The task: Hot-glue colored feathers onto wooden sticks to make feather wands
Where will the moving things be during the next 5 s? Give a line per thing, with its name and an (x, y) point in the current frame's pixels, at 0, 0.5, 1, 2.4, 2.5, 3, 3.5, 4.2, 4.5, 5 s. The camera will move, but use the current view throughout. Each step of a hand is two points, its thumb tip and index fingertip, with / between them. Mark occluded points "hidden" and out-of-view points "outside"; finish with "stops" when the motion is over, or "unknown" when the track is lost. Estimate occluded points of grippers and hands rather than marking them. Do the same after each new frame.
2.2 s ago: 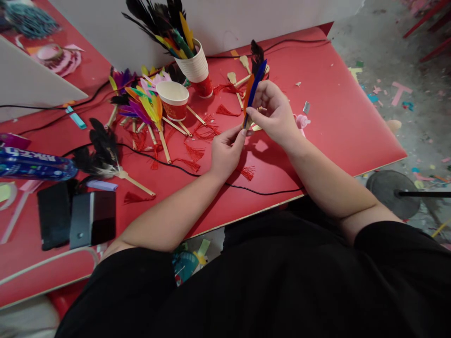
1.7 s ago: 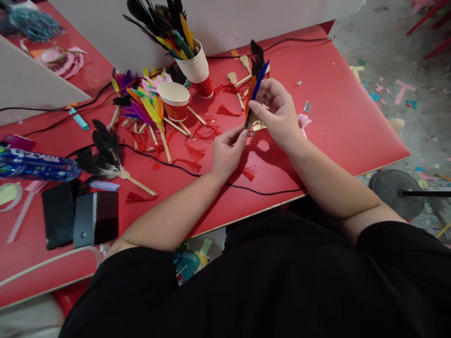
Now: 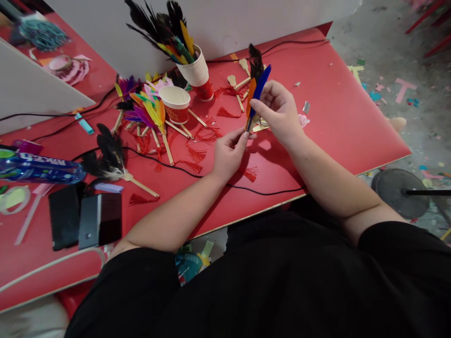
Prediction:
right hand: (240, 100)/(255, 101) (235, 110)/(253, 104) (236, 109)/(255, 105) (243, 101)/(256, 102) (242, 103)/(254, 104) (239, 101)/(255, 101) (250, 92)/(259, 98) (240, 100)/(251, 98) (242, 98)/(252, 100) (237, 100)/(250, 98)

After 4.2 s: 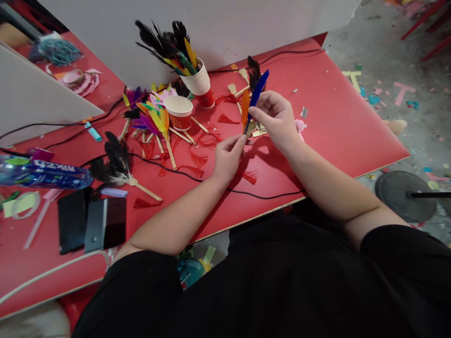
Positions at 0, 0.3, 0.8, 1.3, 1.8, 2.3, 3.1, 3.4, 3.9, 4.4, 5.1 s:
pink hot glue gun: (300, 127) (300, 127) (300, 127) (300, 127) (292, 126) (277, 136) (277, 137) (277, 137) (277, 135) (279, 133) (280, 133)
right hand: (239, 107)/(250, 106) (241, 106)/(251, 107) (237, 108)/(249, 106) (269, 122)/(274, 105) (281, 138)/(287, 137) (266, 148)/(261, 142) (264, 150)/(258, 141) (263, 150)/(258, 140) (264, 148)/(258, 140) (268, 145)/(261, 138) (272, 144)/(263, 137)

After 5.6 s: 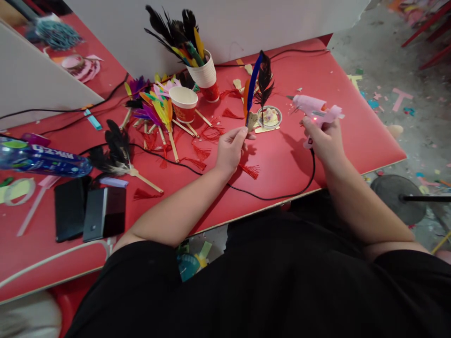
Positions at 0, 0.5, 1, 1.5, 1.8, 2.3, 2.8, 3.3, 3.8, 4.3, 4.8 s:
wooden wand with orange and blue feathers and red tassel: (249, 109) (251, 109) (257, 115) (259, 115) (257, 115) stops
pink hot glue gun: (317, 110) (306, 127) stops
right hand: (298, 119)/(298, 126) (287, 114)/(294, 104) (249, 107)/(266, 109) (250, 104)/(263, 101) (249, 108)/(260, 105) (244, 107)/(253, 102) (244, 110)/(255, 103) (245, 111)/(256, 103) (250, 109)/(263, 110) (254, 109)/(261, 108) (248, 111)/(259, 110)

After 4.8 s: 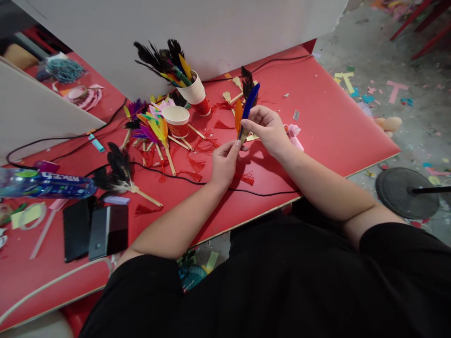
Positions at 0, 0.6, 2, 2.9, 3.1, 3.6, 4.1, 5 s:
wooden wand with orange and blue feathers and red tassel: (242, 123) (236, 123) (227, 121) (221, 122) (221, 122) (230, 120) (229, 123) (220, 120)
pink hot glue gun: (293, 132) (293, 132) (293, 132) (293, 132) (293, 132) (293, 132) (293, 132) (266, 103)
yellow feather: hidden hidden hidden (206, 16) (240, 106) (248, 115) (239, 116) (235, 113)
left hand: (242, 136)/(244, 144) (238, 132)/(244, 144) (231, 132)/(240, 133) (230, 133)/(233, 131) (231, 135)/(233, 132) (241, 140)/(239, 134) (242, 138)/(242, 140) (238, 133)/(238, 136)
right hand: (235, 121)/(246, 119) (233, 128)/(240, 127) (237, 117)/(245, 121) (211, 17)/(203, 8) (235, 94)/(234, 73) (242, 107)/(244, 93) (261, 117)/(267, 93) (260, 125)/(259, 120)

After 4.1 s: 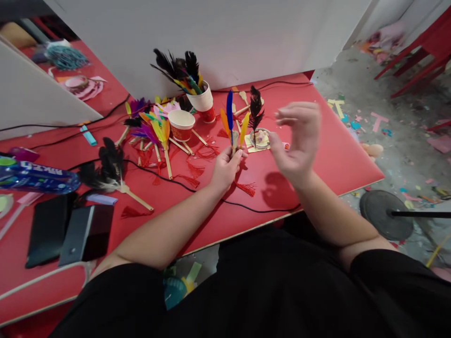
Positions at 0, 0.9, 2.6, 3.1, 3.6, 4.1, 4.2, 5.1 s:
pink hot glue gun: (285, 146) (270, 123) (257, 143) (263, 140) (269, 137) (286, 148) (285, 150) (286, 154)
yellow feather: (244, 129) (241, 126) (245, 125) (248, 125) (244, 131) (242, 128) (242, 129) (268, 95)
right hand: (269, 136)/(278, 116) (265, 141)/(263, 136) (247, 157)/(242, 143) unknown

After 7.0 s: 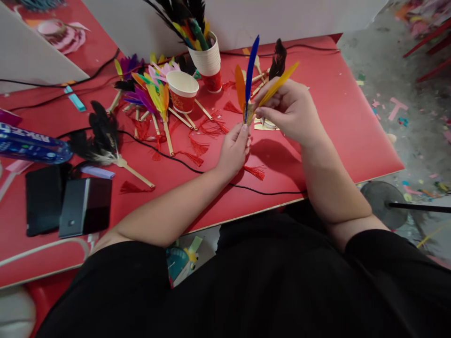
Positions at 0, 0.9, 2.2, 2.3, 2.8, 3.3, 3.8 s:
yellow feather: (277, 85) (270, 86) (265, 85) (266, 84) (264, 85) (260, 81) (251, 79)
left hand: (248, 117)/(248, 137) (254, 122)/(256, 134) (253, 123)/(254, 136) (253, 123)/(254, 137) (251, 124)/(253, 137) (251, 122)/(255, 131) (241, 116)/(247, 134)
right hand: (244, 112)/(251, 104) (245, 114)/(257, 101) (245, 112)/(250, 95) (245, 114)/(250, 95) (243, 114)/(249, 96) (247, 100)/(253, 98) (238, 130)/(249, 131)

